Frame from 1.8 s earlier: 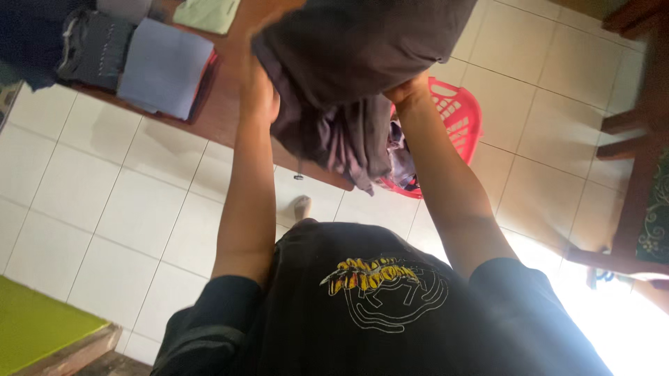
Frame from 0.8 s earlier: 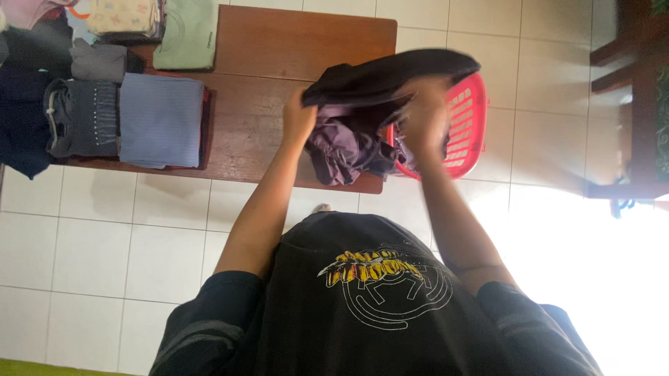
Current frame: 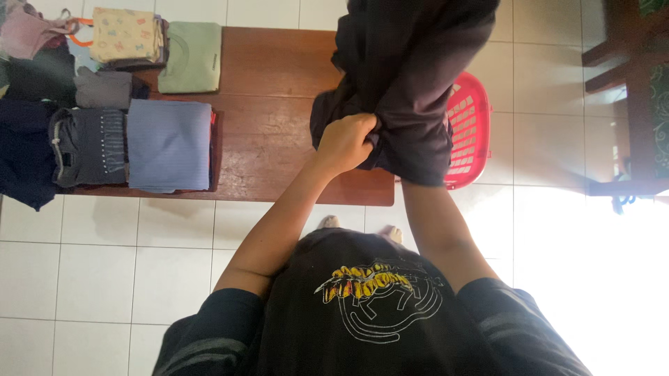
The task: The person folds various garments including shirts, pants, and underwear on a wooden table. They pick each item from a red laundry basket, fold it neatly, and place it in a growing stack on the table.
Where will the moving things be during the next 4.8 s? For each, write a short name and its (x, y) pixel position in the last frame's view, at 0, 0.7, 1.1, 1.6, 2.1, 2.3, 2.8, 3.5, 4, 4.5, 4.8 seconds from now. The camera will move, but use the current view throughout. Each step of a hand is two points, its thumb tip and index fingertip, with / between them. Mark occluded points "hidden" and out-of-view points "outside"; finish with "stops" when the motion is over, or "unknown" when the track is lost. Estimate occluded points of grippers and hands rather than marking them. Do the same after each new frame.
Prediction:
dark purple garment: (397, 89) (388, 131) (373, 128) (319, 139) (354, 120) (345, 133) (337, 113) (339, 149) (341, 111) (330, 135) (328, 134)
left hand: (369, 142)/(375, 121) (360, 173)/(363, 139) (372, 190)/(375, 176) (245, 85)/(243, 76) (340, 130)/(329, 100) (311, 126)/(308, 98) (301, 84)/(313, 81) (316, 128)/(309, 122) (269, 53)/(253, 38) (330, 77)/(326, 103) (366, 98)/(377, 122)
right hand: (377, 101)/(370, 91) (375, 110)/(367, 100) (379, 117)/(371, 107) (335, 147)/(326, 144) (330, 99)/(325, 94) (369, 89)/(369, 80) (369, 66)/(386, 34) (334, 109)/(321, 80) (388, 80)/(384, 31) (336, 115)/(330, 110) (327, 112)/(321, 108)

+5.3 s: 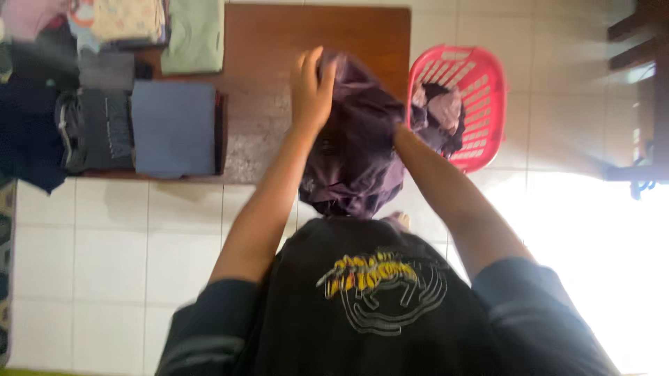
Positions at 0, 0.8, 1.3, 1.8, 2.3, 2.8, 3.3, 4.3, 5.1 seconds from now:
dark purple garment: (355, 136) (349, 127) (358, 131) (355, 130) (356, 141) (366, 142) (379, 128) (342, 127) (329, 120)
left hand: (335, 64)/(326, 54) (372, 141)/(380, 120) (365, 120)/(355, 101) (386, 161)/(396, 149) (390, 171)/(397, 164) (371, 150)/(374, 124) (334, 111)/(332, 92) (268, 94)/(270, 90) (273, 101)/(275, 94)
right hand: (350, 97)/(343, 92) (378, 101)/(372, 96) (362, 95)/(356, 91) (359, 112)/(352, 107) (342, 128)/(335, 125) (365, 116)/(357, 113) (386, 117)/(377, 115) (383, 165)/(378, 167) (378, 117)/(371, 91)

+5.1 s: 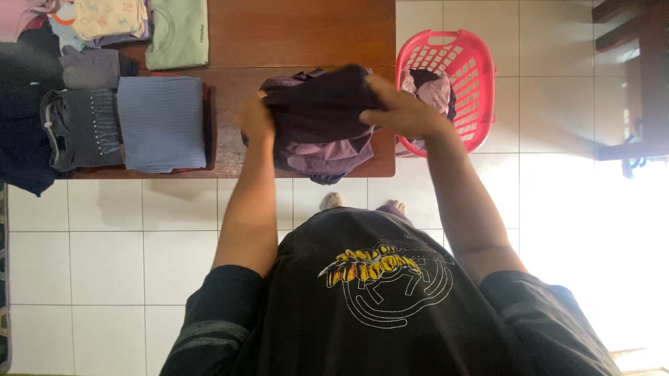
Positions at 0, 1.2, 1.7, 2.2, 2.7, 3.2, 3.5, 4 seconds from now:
dark purple garment: (317, 120) (317, 131) (300, 150) (337, 179) (340, 197) (330, 197) (320, 190) (296, 147)
left hand: (259, 103)/(260, 96) (345, 91)/(334, 80) (335, 102)/(340, 101) (378, 117)/(392, 108) (390, 171)/(392, 149) (376, 174)/(386, 154) (370, 155)/(366, 139) (242, 129)/(205, 110)
right hand: (366, 117)/(357, 90) (367, 102)/(368, 79) (362, 111)/(369, 111) (411, 139)/(412, 113) (412, 149)/(411, 132) (410, 169)/(415, 158) (389, 130)/(385, 118) (343, 133)/(340, 103)

